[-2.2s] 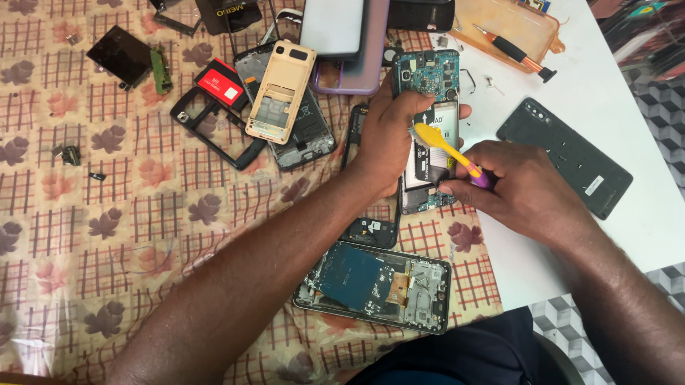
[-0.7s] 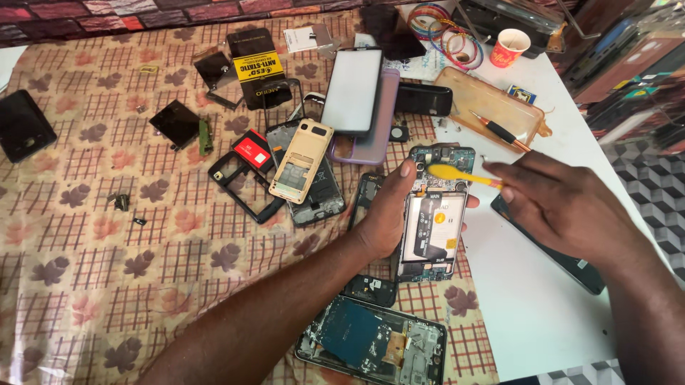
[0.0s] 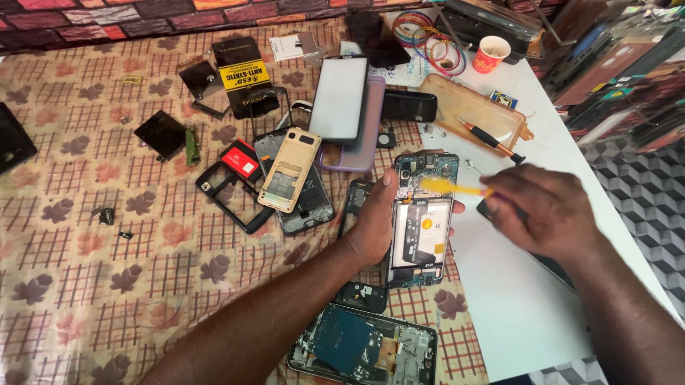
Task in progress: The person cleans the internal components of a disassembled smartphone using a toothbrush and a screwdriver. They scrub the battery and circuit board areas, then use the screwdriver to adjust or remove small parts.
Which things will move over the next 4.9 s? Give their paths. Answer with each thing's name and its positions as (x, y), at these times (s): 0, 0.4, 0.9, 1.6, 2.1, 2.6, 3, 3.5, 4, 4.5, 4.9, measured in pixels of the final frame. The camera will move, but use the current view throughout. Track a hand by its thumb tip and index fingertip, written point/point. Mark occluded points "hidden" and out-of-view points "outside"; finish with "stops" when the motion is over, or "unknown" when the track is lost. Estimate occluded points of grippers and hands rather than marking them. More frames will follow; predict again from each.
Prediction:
yellow and purple toothbrush: (482, 192) (465, 199) (458, 202) (463, 202) (478, 198) (523, 176) (494, 191) (512, 178) (476, 180) (471, 190) (512, 193)
left hand: (386, 168)/(448, 185) (383, 170)/(447, 179) (381, 175)/(446, 177) (380, 171)/(444, 174) (379, 177)/(439, 160) (379, 179)/(440, 162) (379, 179)/(439, 161) (381, 175)/(442, 159) stops
right hand: (487, 197)/(484, 183) (479, 202)/(476, 188) (473, 203)/(469, 187) (476, 204)/(474, 191) (488, 201)/(491, 192) (521, 175)/(520, 166) (498, 195)/(499, 182) (503, 184)/(509, 172) (474, 191)/(478, 172) (473, 195)/(478, 177) (492, 196)/(499, 175)

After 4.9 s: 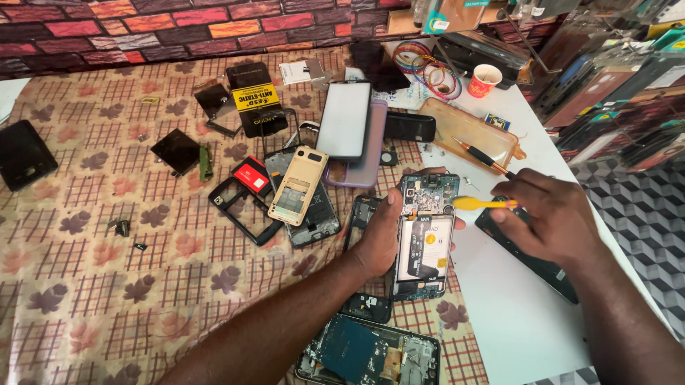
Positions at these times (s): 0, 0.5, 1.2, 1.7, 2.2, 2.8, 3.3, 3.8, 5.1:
yellow and purple toothbrush: (511, 204) (492, 209) (503, 171) (463, 107) (495, 141) stops
black and orange screwdriver: (485, 158) (485, 158) (485, 158) (485, 158) (480, 155) (562, 200) (567, 357) (528, 357) (517, 358)
left hand: (385, 190)/(442, 172) (386, 189)/(441, 174) (391, 191)/(444, 185) (392, 188)/(440, 172) (394, 187)/(441, 172) (393, 189)/(440, 174) (403, 192)/(440, 176) (435, 214)/(443, 186) (433, 214)/(444, 192)
right hand: (492, 211)/(498, 192) (484, 218)/(493, 202) (495, 177)/(497, 169) (467, 110)/(466, 108) (478, 159)/(474, 144) (569, 197)/(551, 186) (539, 344)/(547, 321) (489, 350)/(494, 328) (490, 373)/(489, 348)

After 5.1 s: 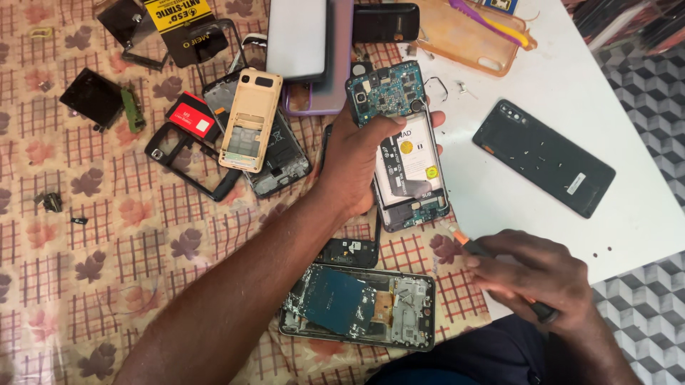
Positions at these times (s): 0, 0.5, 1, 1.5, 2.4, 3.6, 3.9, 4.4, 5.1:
opened smartphone with exposed battery and circuit board: (400, 147) (428, 155) (432, 141) (432, 144) (429, 138) stops
black and orange screwdriver: (498, 269) (496, 233) (507, 218) (550, 270) (530, 273) (553, 277) (559, 270) (562, 268) (552, 267)
left hand: (401, 122)/(415, 94) (430, 126)/(454, 100) (444, 175)/(466, 116) (437, 178)/(460, 124) (440, 174)/(459, 120) (433, 173)/(459, 120) (433, 172)/(457, 120) (435, 174)/(457, 121) (434, 180)/(458, 123)
right hand: (470, 286)/(469, 262) (467, 244)/(475, 225) (472, 228)/(490, 208) (520, 260)/(529, 235) (489, 255)/(508, 237) (526, 282)/(554, 262) (524, 262)/(554, 251) (526, 255)/(552, 244) (521, 248)/(542, 242)

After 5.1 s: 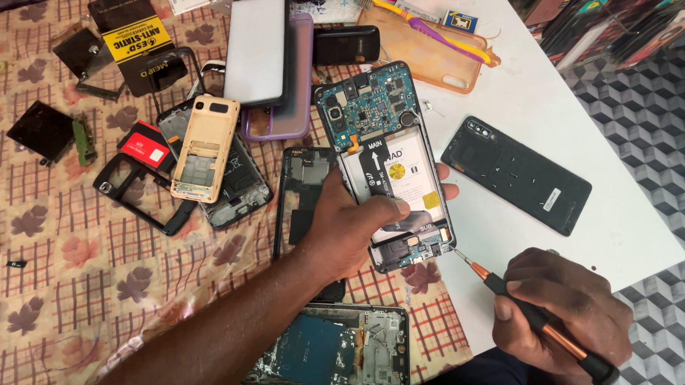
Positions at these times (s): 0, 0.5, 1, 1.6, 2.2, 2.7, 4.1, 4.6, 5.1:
black and orange screwdriver: (528, 313) (508, 330) (503, 323) (500, 319) (506, 318) (513, 311) (479, 327) (476, 333) (472, 328)
left hand: (396, 211)/(419, 148) (389, 203)/(416, 143) (394, 206)/(418, 147) (401, 209)/(423, 150) (405, 209)/(429, 156) (408, 212)/(431, 156) (401, 202)/(424, 154) (394, 201)/(420, 150) (392, 196)/(416, 142)
right hand: (496, 284)/(518, 277) (471, 316)/(498, 306) (467, 306)/(489, 293) (466, 295)/(491, 284) (472, 297)/(481, 279) (473, 289)/(487, 270) (435, 315)/(455, 290) (438, 321)/(453, 306) (438, 314)/(452, 303)

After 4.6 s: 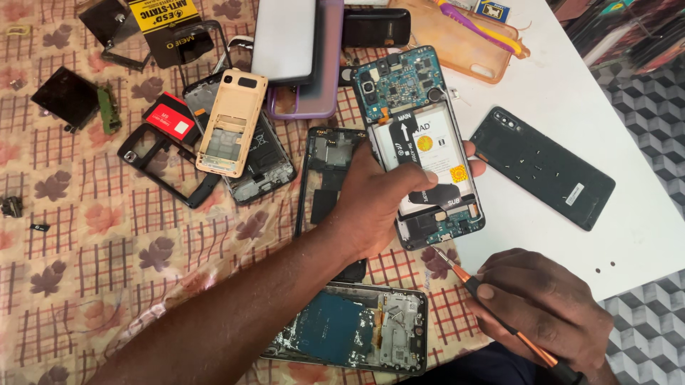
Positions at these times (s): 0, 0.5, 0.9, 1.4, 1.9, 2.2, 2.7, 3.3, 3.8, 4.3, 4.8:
black and orange screwdriver: (503, 315) (499, 310) (494, 309) (515, 314) (506, 307) (491, 301) (488, 300) (495, 296) stops
left hand: (426, 182)/(454, 132) (425, 176)/(451, 123) (425, 171)/(448, 123) (423, 164)/(445, 120) (423, 164)/(445, 117) (424, 160)/(445, 118) (419, 154)/(441, 115) stops
right hand: (463, 302)/(481, 288) (463, 296)/(480, 285) (454, 293)/(476, 272) (469, 308)/(494, 279) (468, 294)/(483, 278) (465, 303)/(469, 282) (452, 282)/(474, 266) (469, 290)/(474, 282) (470, 289)/(472, 276) stops

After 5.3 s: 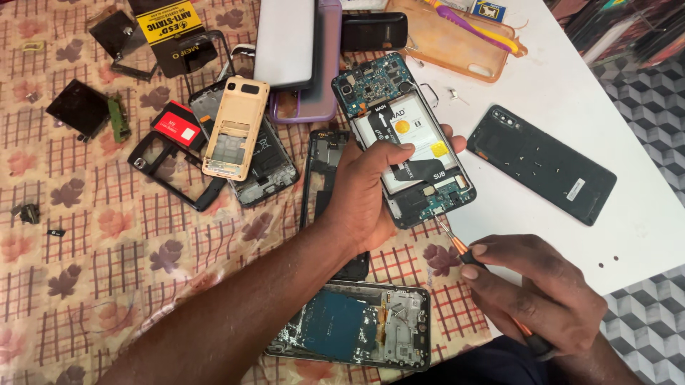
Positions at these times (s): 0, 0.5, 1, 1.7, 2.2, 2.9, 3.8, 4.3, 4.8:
opened smartphone with exposed battery and circuit board: (404, 141) (404, 145) (405, 144) (404, 135) (374, 93) (369, 98) (370, 97) (347, 98) (340, 98)
black and orange screwdriver: (490, 287) (523, 290) (521, 283) (570, 240) (458, 232) (453, 223) (468, 200) stops
left hand: (407, 151)/(429, 113) (406, 155)/(428, 119) (406, 155)/(431, 116) (409, 162)/(440, 118) (385, 129)/(403, 74) (381, 131)/(395, 71) (368, 106)/(375, 51) (320, 79)/(351, 58) (315, 79)/(338, 44)
right hand: (458, 281)/(466, 269) (490, 268)/(501, 270) (493, 263)/(499, 268) (538, 218)/(552, 213) (433, 247)/(433, 189) (432, 236)/(427, 194) (463, 289)/(459, 267) (385, 374)/(377, 304) (377, 372)/(366, 311)

